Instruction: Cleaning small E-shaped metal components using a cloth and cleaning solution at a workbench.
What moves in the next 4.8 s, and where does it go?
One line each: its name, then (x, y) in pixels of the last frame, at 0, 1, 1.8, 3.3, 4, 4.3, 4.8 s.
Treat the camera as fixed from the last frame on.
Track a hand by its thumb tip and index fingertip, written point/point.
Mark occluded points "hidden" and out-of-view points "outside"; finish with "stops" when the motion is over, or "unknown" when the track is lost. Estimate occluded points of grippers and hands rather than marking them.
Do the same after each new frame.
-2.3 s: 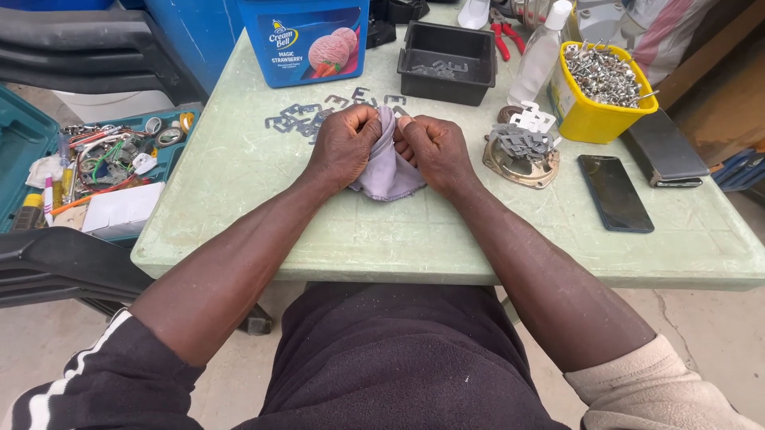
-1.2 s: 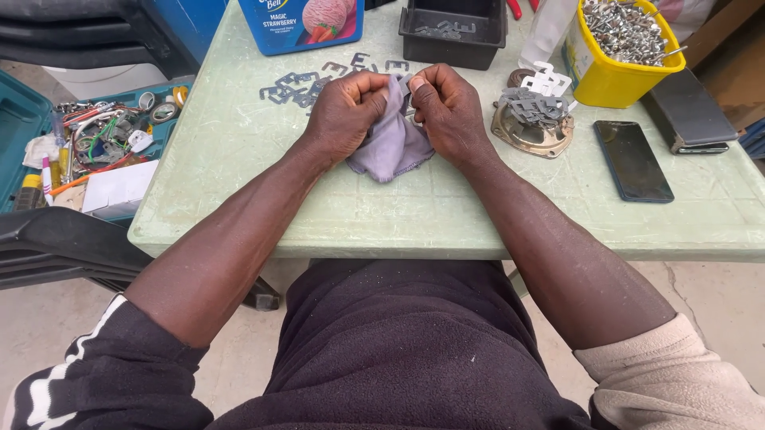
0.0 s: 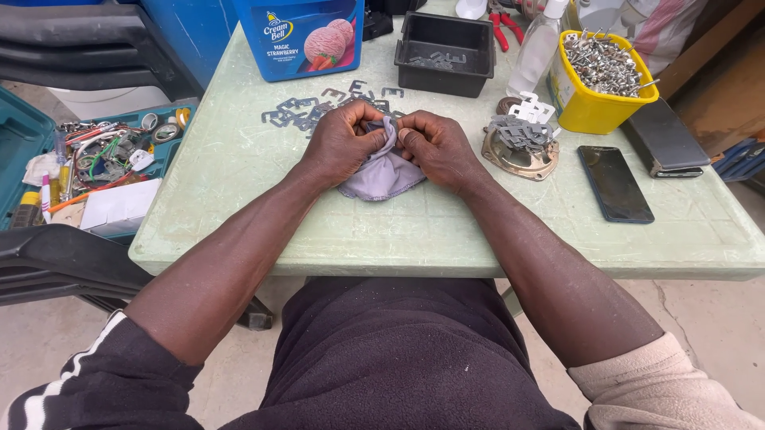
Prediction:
lilac cleaning cloth: (381, 170) (383, 169) (376, 146) (385, 163) (384, 155) (385, 164) (379, 162)
left hand: (389, 133)/(387, 123) (388, 126)/(389, 127) (365, 98)/(367, 114) (394, 130)/(397, 124) (382, 107)/(393, 124) (396, 131)/(397, 119) (387, 129)/(395, 121)
right hand: (403, 130)/(391, 131) (388, 138)/(388, 138) (408, 123)/(400, 136) (411, 112)/(407, 124) (414, 109)/(408, 118) (406, 113)/(407, 121) (412, 112)/(411, 125)

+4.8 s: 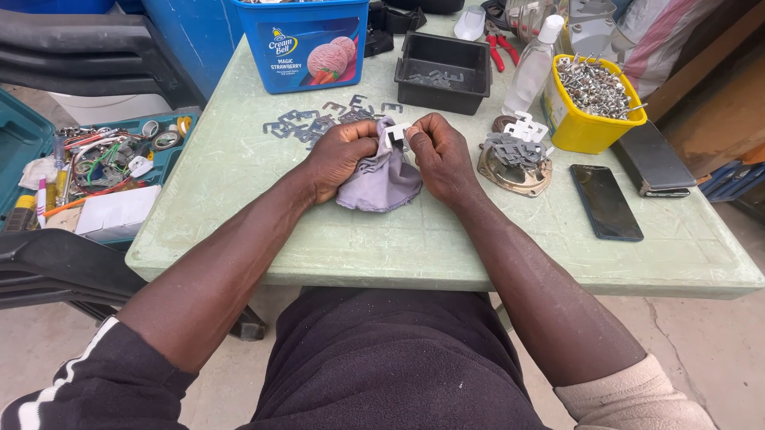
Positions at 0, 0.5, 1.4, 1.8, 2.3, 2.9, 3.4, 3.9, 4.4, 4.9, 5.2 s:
small E-shaped metal plate: (397, 133) (399, 135) (396, 143) (394, 148) (397, 148) (398, 136) (394, 139) (396, 144) (398, 148) (392, 142) (390, 139)
left hand: (386, 144)/(394, 137) (385, 136)/(392, 139) (389, 138)/(389, 139) (387, 143)/(389, 148) (383, 138)/(383, 147) (396, 149)/(393, 152) (384, 132)/(382, 151) (397, 152)/(393, 151) (397, 159)/(393, 154) (378, 123)/(380, 154) (375, 112)/(386, 154)
right hand: (411, 129)/(409, 141) (402, 144)/(405, 151) (394, 152)/(400, 157) (398, 139)/(395, 152) (404, 136)/(397, 145) (402, 145)/(398, 124) (399, 149)/(397, 131) (410, 146)/(398, 143) (411, 144)/(390, 137) (403, 145)/(396, 138) (392, 152)/(397, 140)

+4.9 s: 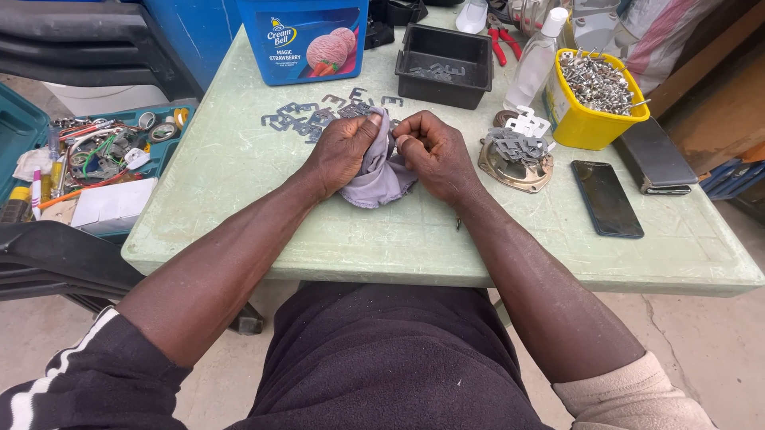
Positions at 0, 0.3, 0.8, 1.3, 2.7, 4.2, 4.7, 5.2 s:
lilac cleaning cloth: (378, 171) (375, 167) (379, 160) (375, 152) (364, 154) (326, 104) (351, 136) (367, 146)
small E-shaped metal plate: (392, 136) (391, 134) (400, 127) (419, 126) (551, 120) hidden hidden hidden
small E-shaped metal plate: hidden hidden hidden hidden hidden (393, 136) (410, 112) (396, 120)
left hand: (378, 117)/(380, 149) (376, 106)/(386, 148) (365, 97)/(398, 136) (368, 107)/(379, 113) (351, 98)/(355, 110) (322, 50)/(328, 38) (360, 91)/(361, 101) (356, 123)/(371, 119)
right hand: (404, 140)/(396, 133) (392, 146)/(397, 134) (406, 131)/(407, 122) (422, 120)/(423, 123) (551, 114)/(555, 115) (403, 146)/(403, 142) (405, 120)/(408, 100) (404, 119)/(402, 105)

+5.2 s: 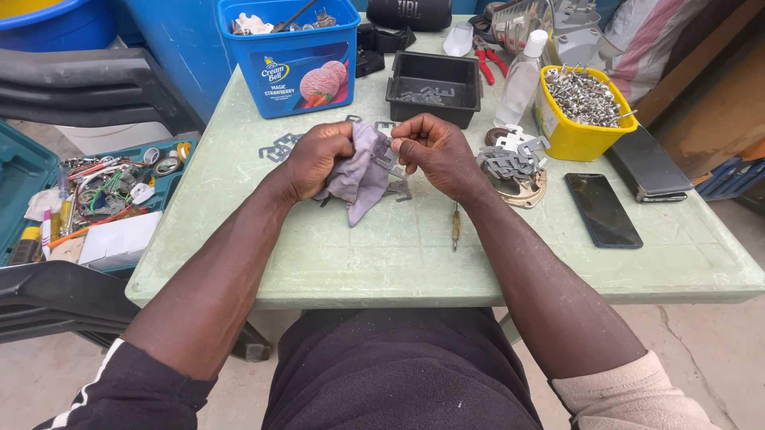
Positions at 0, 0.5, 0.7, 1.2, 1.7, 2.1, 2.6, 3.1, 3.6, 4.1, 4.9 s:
lilac cleaning cloth: (361, 171) (364, 181) (364, 178) (365, 177) (369, 182) (370, 173) (375, 176) (377, 181) stops
small E-shaped metal plate: (386, 146) (401, 148) (410, 136) (413, 157) (391, 146) (393, 148) (396, 147) (396, 150) (392, 155) (394, 149) (393, 149)
left hand: (349, 150)/(364, 145) (377, 164)/(374, 160) (385, 162)/(381, 156) (378, 150)/(379, 151) (389, 159)/(382, 151) (376, 137)/(377, 150) (388, 146)/(384, 153) (385, 155)/(378, 157) (381, 137)/(379, 155) (387, 145)/(378, 154) (383, 141)/(384, 152)
right hand: (394, 145)/(392, 131) (400, 147)/(394, 135) (410, 137)/(398, 119) (418, 140)/(394, 136) (399, 137)/(392, 124) (402, 150)/(401, 152) (403, 146)/(403, 151) (403, 147)/(403, 153) (392, 152)/(391, 160) (398, 142)/(390, 156) (393, 150)/(393, 148)

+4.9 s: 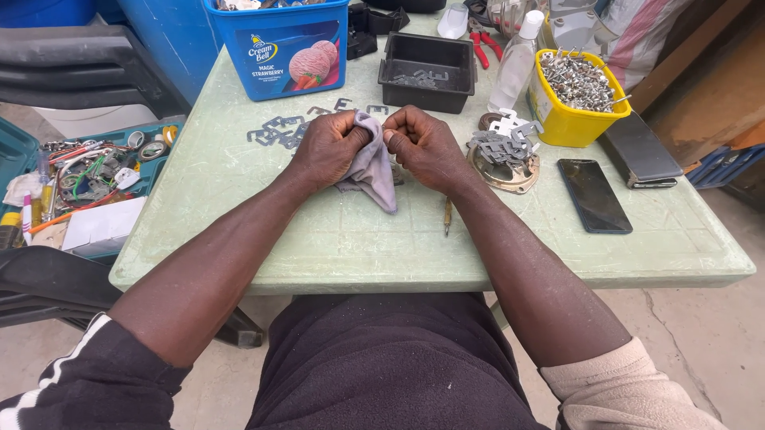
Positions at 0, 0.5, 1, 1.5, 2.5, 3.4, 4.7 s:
left hand: (375, 125)/(376, 135) (379, 132)/(376, 142) (381, 137)/(376, 140) (376, 136)/(374, 140) (381, 140)/(379, 133) (379, 138)/(380, 132) (379, 134)/(377, 135)
right hand: (385, 133)/(385, 132) (396, 128)/(390, 130) (389, 130)/(387, 126) (388, 137)/(383, 128) (391, 127)/(384, 107) (390, 126)/(385, 123) (389, 135)/(386, 97)

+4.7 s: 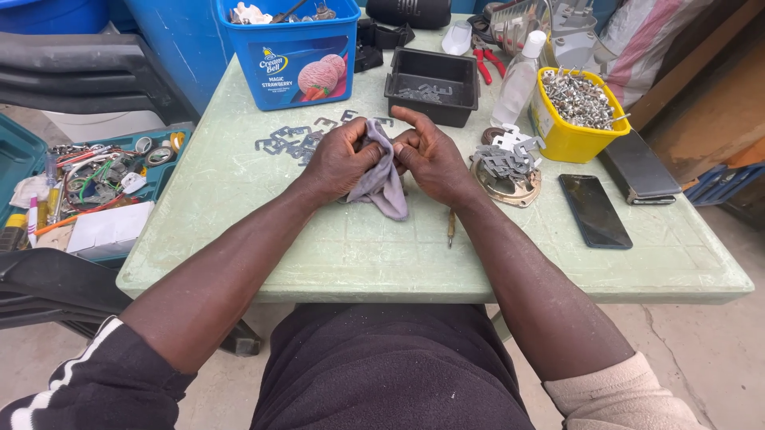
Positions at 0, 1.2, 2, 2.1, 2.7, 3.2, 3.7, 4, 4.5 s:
lilac cleaning cloth: (381, 174) (383, 178) (381, 178) (379, 180) (381, 180) (373, 182) (364, 179) stops
small E-shaped metal plate: hidden (392, 152) (391, 151) (389, 150) (392, 149) (393, 141) (411, 136) (410, 134) (392, 144)
left hand: (386, 146)/(385, 146) (384, 142)/(386, 155) (382, 149)/(388, 149) (384, 149)/(383, 149) (386, 154)/(387, 151) (369, 137)/(385, 147) (357, 123)/(385, 138) (365, 124)/(387, 142) (372, 143)/(381, 147)
right hand: (396, 147)/(394, 110) (393, 144)/(390, 140) (396, 145)/(396, 145) (393, 147)/(393, 146) (392, 147)/(390, 143) (409, 140)/(406, 141) (419, 130)/(416, 127) (414, 131)/(412, 126) (401, 137)/(394, 131)

